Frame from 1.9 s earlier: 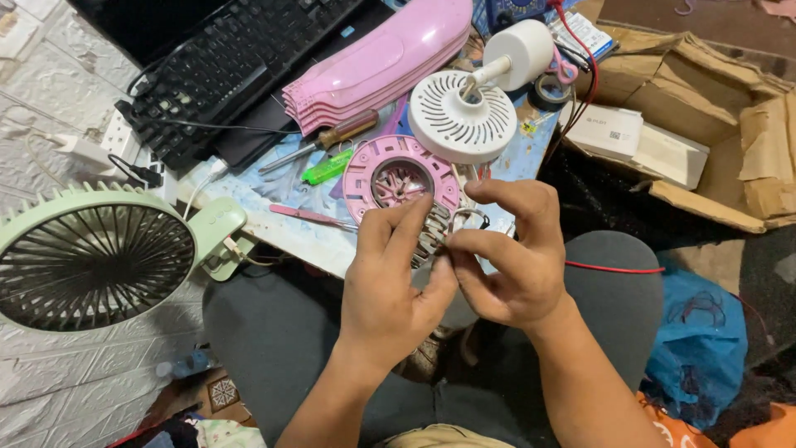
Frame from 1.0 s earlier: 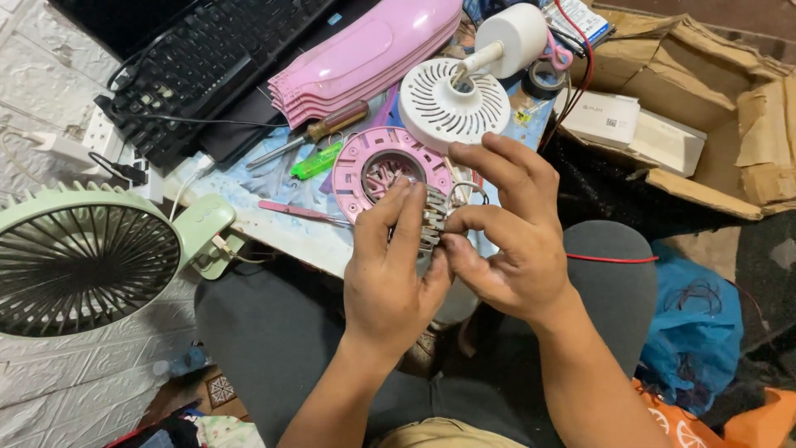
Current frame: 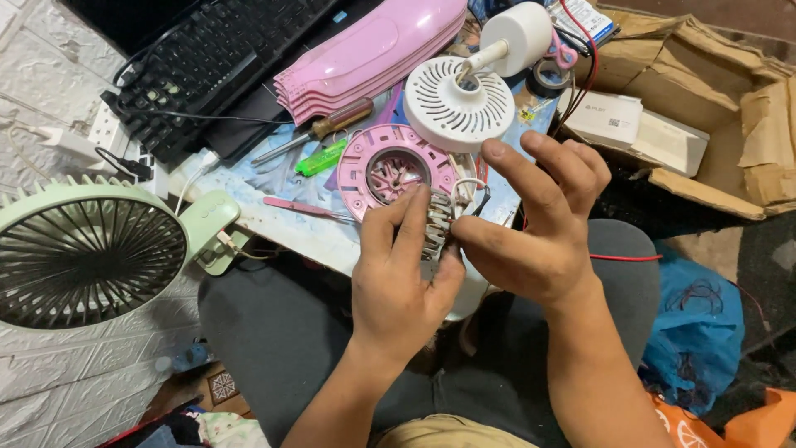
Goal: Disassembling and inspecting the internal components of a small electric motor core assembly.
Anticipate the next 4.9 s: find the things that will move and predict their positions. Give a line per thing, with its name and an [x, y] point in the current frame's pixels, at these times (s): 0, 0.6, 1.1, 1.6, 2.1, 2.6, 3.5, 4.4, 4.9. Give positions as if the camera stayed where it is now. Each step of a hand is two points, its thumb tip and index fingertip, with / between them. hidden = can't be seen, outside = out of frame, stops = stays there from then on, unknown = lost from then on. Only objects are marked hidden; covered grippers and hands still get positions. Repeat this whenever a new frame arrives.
motor core with coil, shaft and wires: [439, 225] [420, 228] [423, 246] [428, 247] [435, 244] [444, 235] [463, 218] [453, 221] [454, 222]
grey toothed metal plate: [429, 225] [404, 226] [407, 250] [412, 253] [425, 256] [436, 247] [467, 236] [459, 233] [458, 233]
left hand: [449, 248]/[420, 190] [432, 240]/[397, 191] [435, 257]/[406, 213] [420, 272]/[408, 222] [416, 269]/[406, 222] [428, 253]/[413, 212] [454, 247]/[427, 165] [457, 238]/[446, 203] [452, 238]/[447, 215]
right hand: [457, 240]/[456, 228] [492, 232]/[498, 201] [454, 266]/[447, 231] [450, 259]/[465, 237] [456, 257]/[454, 212] [445, 276]/[467, 188] [496, 239]/[480, 188] [486, 215]/[481, 234] [482, 216]/[487, 243]

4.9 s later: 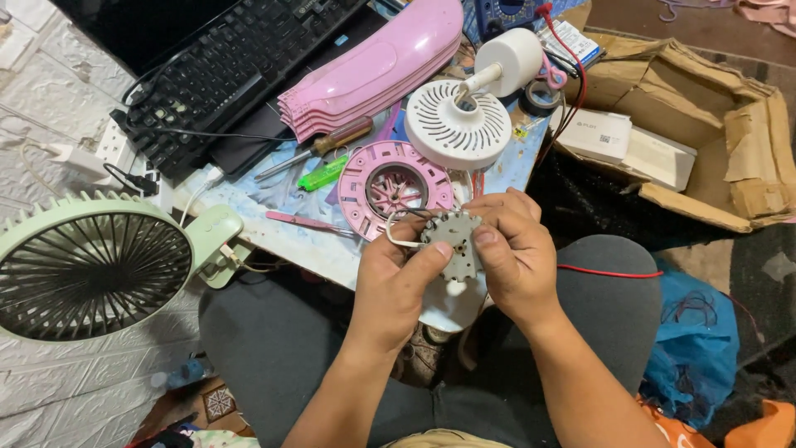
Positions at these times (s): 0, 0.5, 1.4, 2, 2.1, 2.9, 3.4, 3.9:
left hand: [451, 250]/[446, 227] [447, 251]/[447, 228] [440, 256]/[441, 223] [441, 239]/[444, 216] [440, 235]/[445, 217] [431, 237]/[450, 223] [424, 235]/[433, 212] [421, 238]/[441, 214]
right hand: [479, 228]/[484, 254] [473, 231]/[480, 255] [473, 246]/[452, 252] [477, 222]/[454, 244] [477, 216]/[449, 239] [479, 223]/[450, 238] [455, 298]/[490, 198] [435, 295]/[484, 223]

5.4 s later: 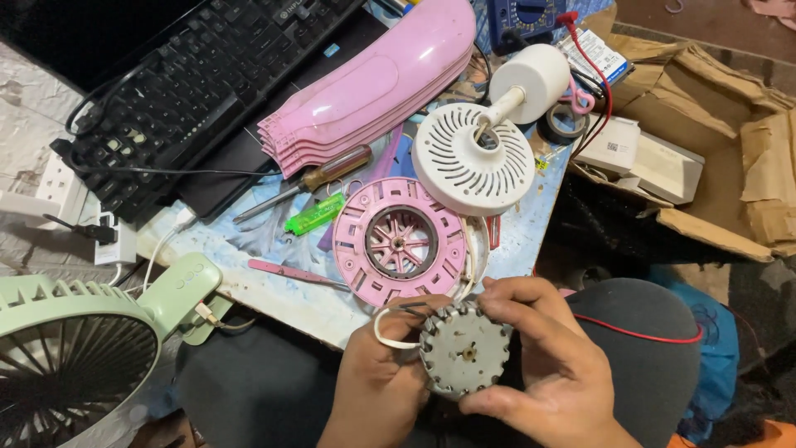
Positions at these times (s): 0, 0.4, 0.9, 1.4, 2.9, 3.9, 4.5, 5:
grey toothed metal plate: [466, 352] [471, 352] [471, 357] [470, 358] [489, 361] [531, 338] [487, 375] [597, 345]
left hand: [457, 348]/[471, 317] [439, 352]/[463, 312] [455, 352]/[468, 326] [444, 354]/[463, 315] [452, 346]/[466, 322] [437, 346]/[460, 313] [445, 351]/[463, 322] [445, 349]/[460, 322]
right hand: [468, 402]/[489, 301] [477, 409]/[492, 303] [469, 411]/[491, 312] [467, 419]/[493, 315] [464, 412]/[484, 310] [512, 397]/[524, 275] [475, 423]/[476, 321] [573, 387]/[626, 293]

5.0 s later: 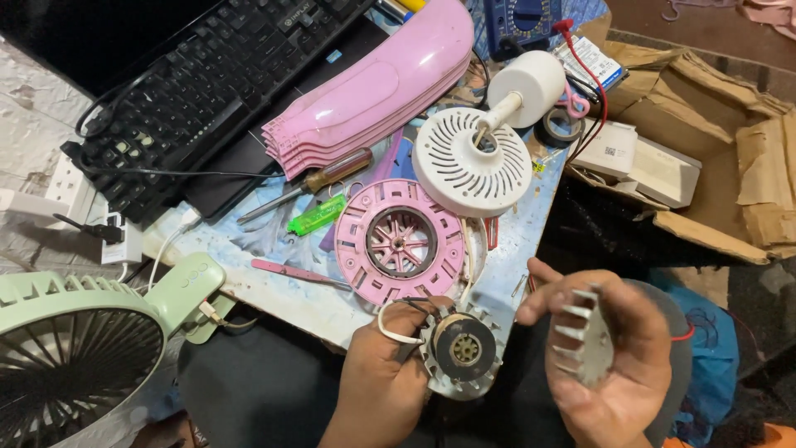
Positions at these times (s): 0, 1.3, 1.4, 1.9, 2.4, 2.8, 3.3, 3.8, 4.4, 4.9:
motor core with coil, shaft and wires: [463, 350] [463, 344] [461, 341] [465, 340] [470, 335] stops
grey toothed metal plate: [590, 337] [543, 345] [534, 344] [538, 336] [546, 334] [542, 336] [546, 340] [486, 351] stops
left hand: [443, 345]/[458, 319] [434, 346]/[450, 302] [434, 343]/[447, 300] [442, 336]/[460, 309] [455, 330]/[449, 299] [445, 334]/[452, 299] [461, 323]/[469, 331] [465, 338]/[476, 317] [440, 348]/[467, 319] [447, 342]/[471, 319]
right hand: [566, 379]/[617, 287] [499, 388]/[568, 315] [488, 389]/[550, 315] [495, 385]/[558, 299] [504, 379]/[570, 298] [500, 371]/[564, 299] [501, 383]/[566, 298] [455, 417]/[495, 289] [454, 408]/[490, 286] [450, 401]/[491, 287]

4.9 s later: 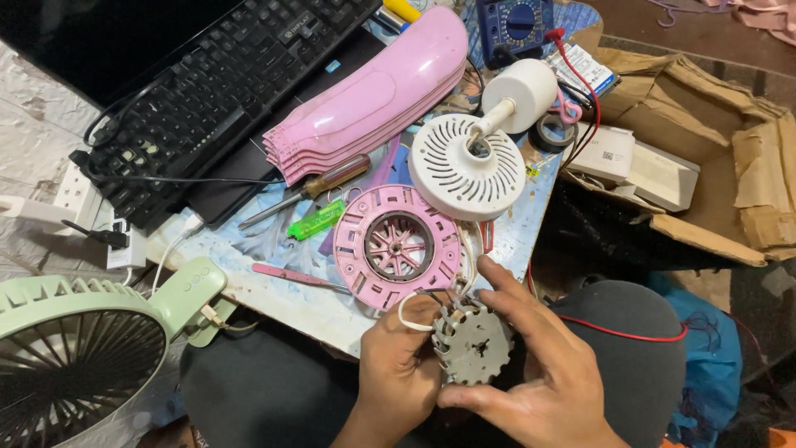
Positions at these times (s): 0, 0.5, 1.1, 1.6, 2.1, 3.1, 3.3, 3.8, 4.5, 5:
left hand: [441, 342]/[465, 319] [460, 332]/[457, 329] [446, 336]/[456, 312] [454, 333]/[458, 317] [455, 334]/[457, 313] [439, 337]/[451, 318] [455, 335]/[458, 314] [457, 335]/[457, 321] [459, 336]/[460, 318] [452, 334]/[453, 324]
right hand: [443, 400]/[482, 287] [444, 405]/[473, 323] [470, 399]/[476, 338] [455, 399]/[469, 336] [458, 393]/[473, 336] [455, 409]/[507, 352] [462, 407]/[511, 350] [452, 400]/[490, 346] [452, 413]/[488, 349] [467, 402]/[493, 345]

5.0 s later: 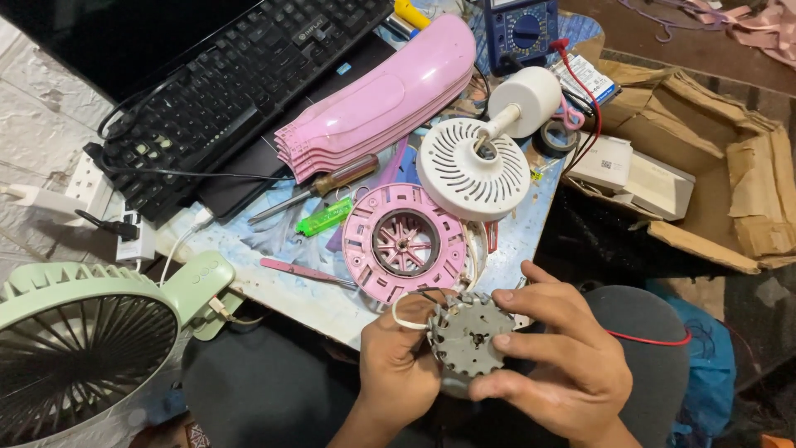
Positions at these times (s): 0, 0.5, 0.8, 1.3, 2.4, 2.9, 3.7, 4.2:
grey toothed metal plate: [474, 336] [499, 348] [523, 322] [473, 344] [473, 345] [472, 346] [472, 340] [472, 339]
left hand: [458, 331]/[460, 320] [446, 324]/[460, 313] [453, 323]/[457, 310] [462, 333]/[463, 337] [467, 338]/[466, 322] stops
right hand: [474, 395]/[500, 340] [490, 406]/[529, 352] [517, 378]/[553, 316] [493, 389]/[504, 327] [495, 392]/[487, 345] [497, 394]/[479, 352] [482, 377]/[484, 322] [480, 378]/[482, 322]

